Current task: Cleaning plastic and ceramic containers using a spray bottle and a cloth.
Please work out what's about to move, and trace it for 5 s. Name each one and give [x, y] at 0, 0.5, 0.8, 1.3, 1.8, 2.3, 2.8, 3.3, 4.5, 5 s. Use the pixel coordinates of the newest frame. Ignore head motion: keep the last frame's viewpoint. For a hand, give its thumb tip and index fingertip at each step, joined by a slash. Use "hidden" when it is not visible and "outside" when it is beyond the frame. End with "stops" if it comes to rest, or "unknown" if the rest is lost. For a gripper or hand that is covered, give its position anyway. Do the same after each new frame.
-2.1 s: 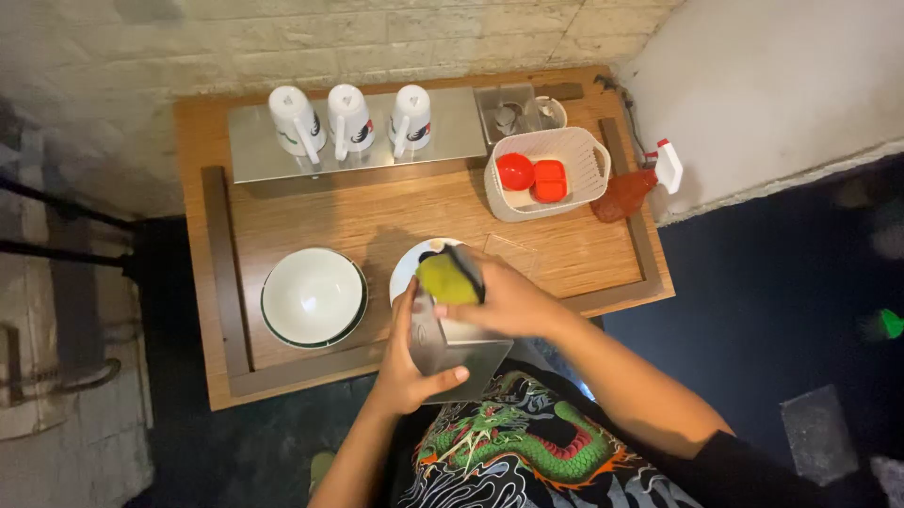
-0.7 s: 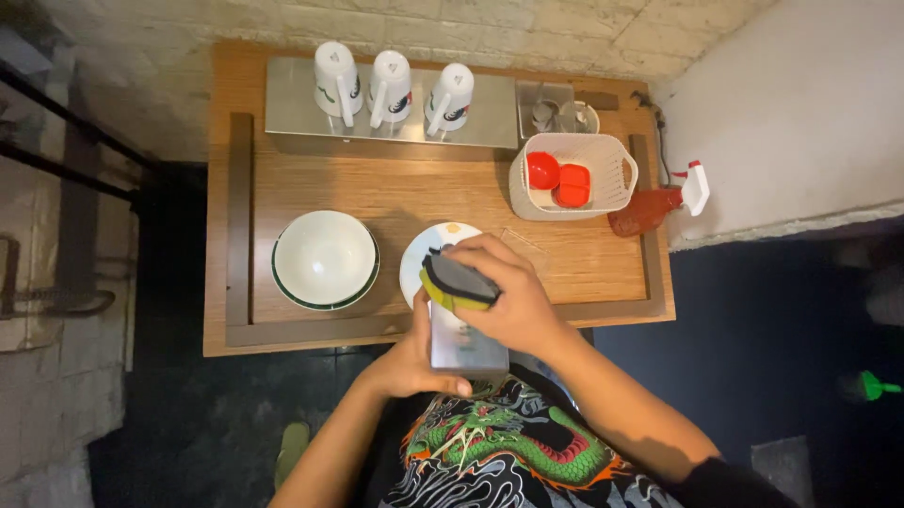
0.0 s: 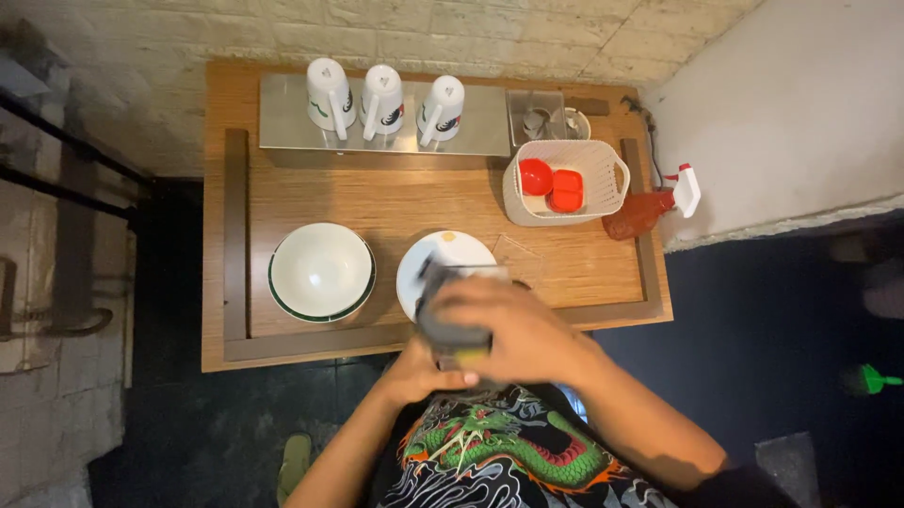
clear square plastic container: [469, 327] [463, 324] [451, 307] [460, 290] [431, 276] [439, 279] [484, 279] [564, 242] [545, 290] [548, 268]
yellow and grey cloth: [449, 317] [502, 236] [506, 246] [529, 253] [487, 253] [491, 247] [569, 250] [653, 220] [616, 239] [643, 281]
left hand: [465, 385]/[460, 310] [422, 337]/[463, 285] [375, 302]/[460, 255] [425, 277]/[412, 262] [382, 276]/[425, 260] [406, 287]/[432, 266] [448, 269]/[432, 261] [552, 238]/[525, 220] [518, 279]/[537, 246] [511, 280]/[534, 252]
right hand: [462, 359]/[438, 315] [512, 238]/[496, 221] [524, 250]/[495, 236] [529, 261]/[519, 242] [468, 309]/[473, 269] [481, 293]/[500, 258] [568, 260]/[566, 238] [654, 243]/[647, 195] [625, 294]/[613, 241] [653, 338]/[653, 289]

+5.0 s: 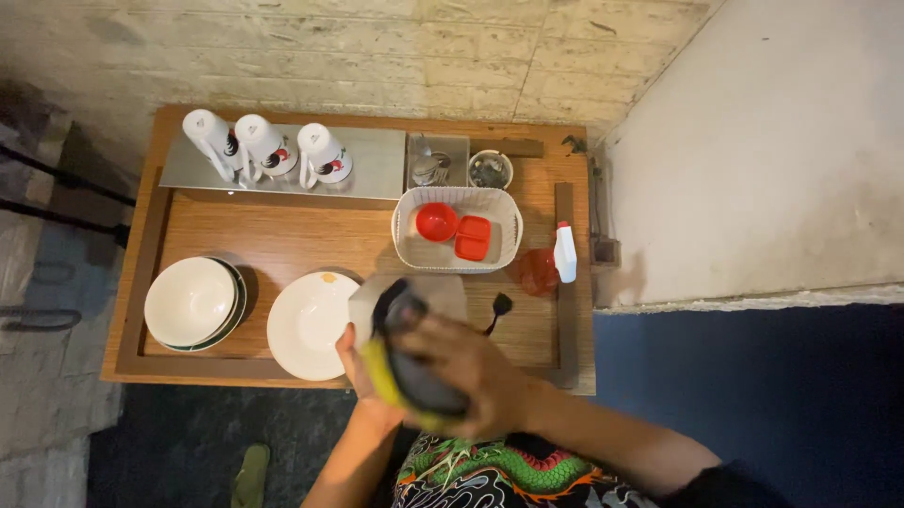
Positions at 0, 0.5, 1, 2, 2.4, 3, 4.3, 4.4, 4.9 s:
clear square plastic container: [403, 317] [387, 319] [403, 309] [393, 319] [425, 340] [461, 341] [404, 324] [396, 320] [353, 336]
yellow and grey cloth: [410, 356] [410, 350] [409, 337] [415, 307] [433, 283] [458, 264] [463, 313] [465, 321] [477, 320]
left hand: [343, 328]/[397, 298] [332, 334]/[378, 295] [353, 321]/[399, 293] [370, 321]/[408, 283] [398, 330]/[415, 301] [457, 389]/[431, 305] [385, 345]/[343, 307] [396, 337]/[336, 310] [331, 341]/[312, 320]
right hand: [413, 421]/[403, 367] [420, 409]/[398, 353] [416, 395]/[401, 321] [418, 350]/[409, 305] [434, 326]/[426, 265] [453, 270]/[448, 263] [458, 308]/[452, 296] [459, 314]/[451, 305] [465, 345]/[475, 313]

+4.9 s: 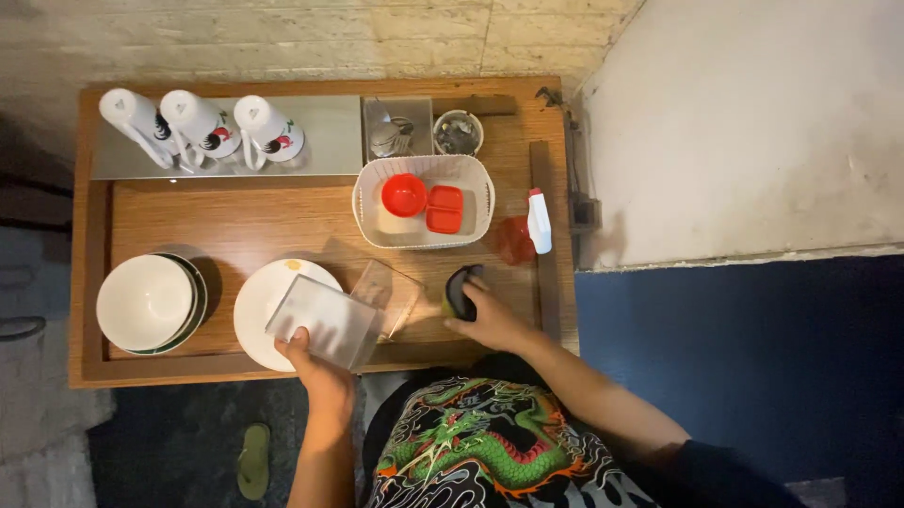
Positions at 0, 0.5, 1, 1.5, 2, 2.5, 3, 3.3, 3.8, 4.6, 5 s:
clear square plastic container: [326, 323] [278, 330] [263, 249] [295, 210] [294, 198] [304, 205] stops
red spray bottle with white trigger: [524, 234] [524, 234] [503, 259] [369, 287] [337, 308] [361, 314] [414, 281] [435, 251] [450, 261] [469, 256] [428, 277]
red two-compartment sauce dish: [445, 209] [445, 209] [445, 209] [445, 209] [445, 209] [445, 209] [445, 209] [445, 209] [442, 204] [438, 196] [358, 242]
left hand: [301, 331]/[283, 310] [270, 335]/[217, 331] [296, 291]/[274, 223] [310, 263]/[336, 204] [308, 251]/[349, 202] [314, 252]/[347, 200] [367, 209]/[373, 180] [421, 190]/[428, 163] [433, 216]/[447, 175] [429, 202]/[431, 161] [347, 229]/[367, 212]
right hand: [446, 321]/[455, 288] [496, 267]/[550, 243] [505, 238]/[519, 221] [360, 283]/[374, 253] [325, 301]/[338, 277] [346, 308]/[366, 288] [396, 278]/[408, 254] [416, 252]/[433, 222] [431, 266]/[434, 235] [450, 258]/[453, 236] [419, 275]/[421, 247]

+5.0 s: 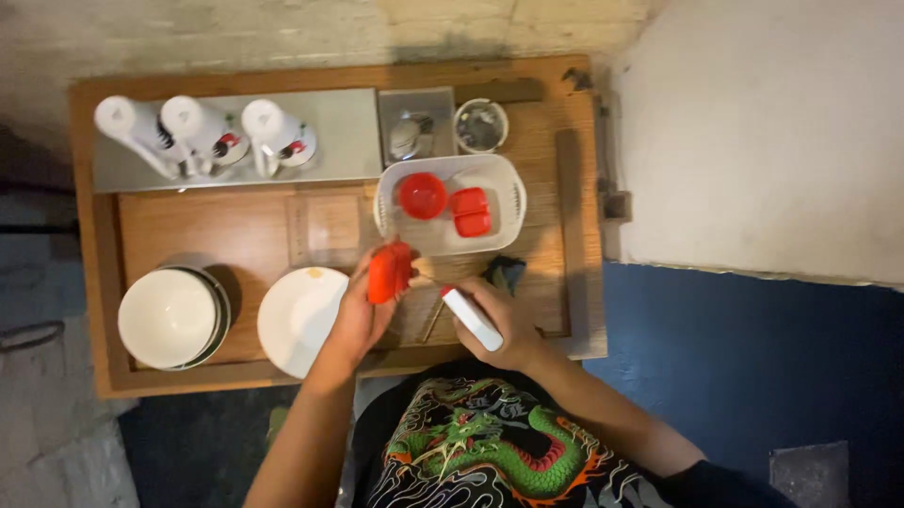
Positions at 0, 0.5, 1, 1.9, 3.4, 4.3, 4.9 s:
red spray bottle with white trigger: [472, 319] [323, 372] [234, 388] [199, 405] [468, 314] [564, 244] [574, 244]
red two-compartment sauce dish: [388, 271] [319, 311] [284, 310] [298, 308] [308, 305] [436, 319] [438, 317]
left hand: [379, 262]/[396, 238] [276, 292]/[328, 277] [245, 290]/[302, 275] [255, 282]/[321, 275] [260, 290]/[320, 269] [389, 303]/[441, 284] [395, 303]/[444, 284]
right hand: [461, 315]/[461, 284] [357, 370]/[348, 332] [303, 373]/[295, 344] [283, 385]/[269, 346] [483, 284]/[510, 269] [544, 233]/[578, 203] [543, 264]/[576, 232]

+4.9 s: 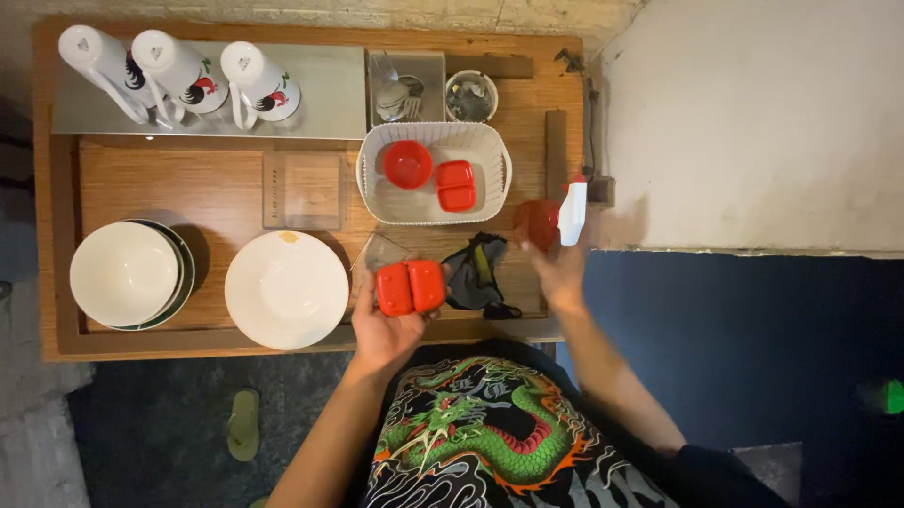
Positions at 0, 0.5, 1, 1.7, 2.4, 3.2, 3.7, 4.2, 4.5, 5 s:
yellow and grey cloth: [476, 274] [464, 270] [355, 272] [275, 246] [224, 268] [214, 288] [239, 298] [306, 252] [252, 302] [276, 283]
red two-compartment sauce dish: [410, 286] [394, 287] [337, 282] [293, 260] [262, 261] [244, 244] [190, 250] [189, 266] [209, 267] [199, 278]
left hand: [365, 269]/[417, 254] [350, 272]/[399, 253] [314, 260]/[366, 245] [259, 239]/[290, 245] [235, 243]/[278, 232] [198, 234]/[255, 217] [127, 232]/[187, 211] [126, 244]/[191, 224] [143, 253]/[204, 230] [139, 258]/[195, 239]
right hand: [521, 244]/[555, 213] [457, 304]/[446, 247] [343, 305]/[357, 240] [281, 271]/[274, 227] [237, 295]/[217, 246] [223, 324]/[209, 270] [237, 316]/[242, 288] [307, 235]/[315, 228] [239, 281]/[251, 258] [290, 286]/[298, 264]

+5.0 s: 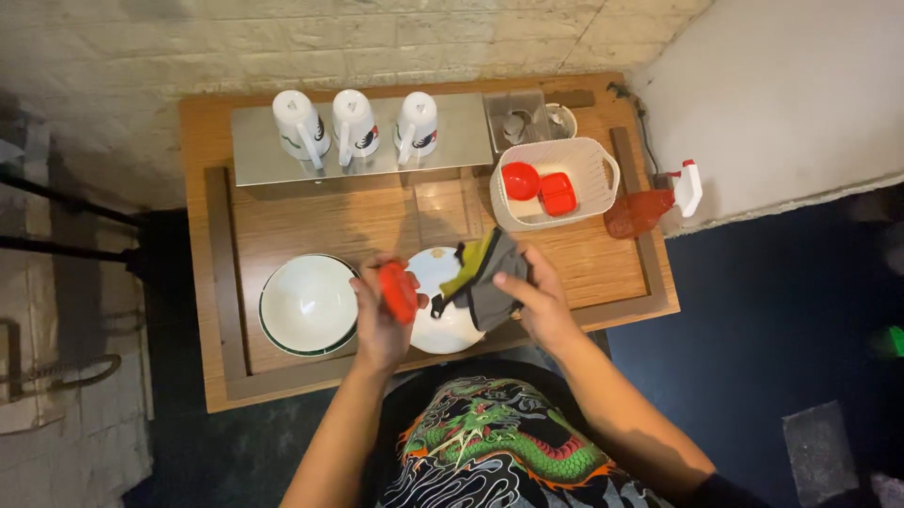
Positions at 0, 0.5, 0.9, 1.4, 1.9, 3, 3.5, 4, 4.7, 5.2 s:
yellow and grey cloth: [486, 278] [493, 277] [462, 278] [453, 313] [491, 274] [561, 276] [583, 286] [587, 278] [604, 262] [598, 282]
red two-compartment sauce dish: [398, 292] [437, 281] [434, 304] [435, 284] [473, 305] [539, 238] [548, 242] [562, 240] [581, 246] [591, 254]
left hand: [350, 280]/[389, 259] [422, 276]/[424, 278] [411, 274]/[436, 257] [422, 275]/[439, 257] [471, 272]/[485, 254] [521, 239]/[527, 213] [536, 244]/[531, 218] [557, 239]/[539, 202] [579, 241]/[577, 217] [589, 243]/[587, 221]
right hand: [500, 278]/[501, 260] [489, 280]/[498, 245] [466, 293]/[450, 256] [461, 318]/[445, 297] [504, 282]/[497, 259] [578, 295]/[569, 289] [606, 302]/[600, 297] [610, 297]/[590, 288] [619, 282]/[599, 271] [605, 279]/[600, 288]

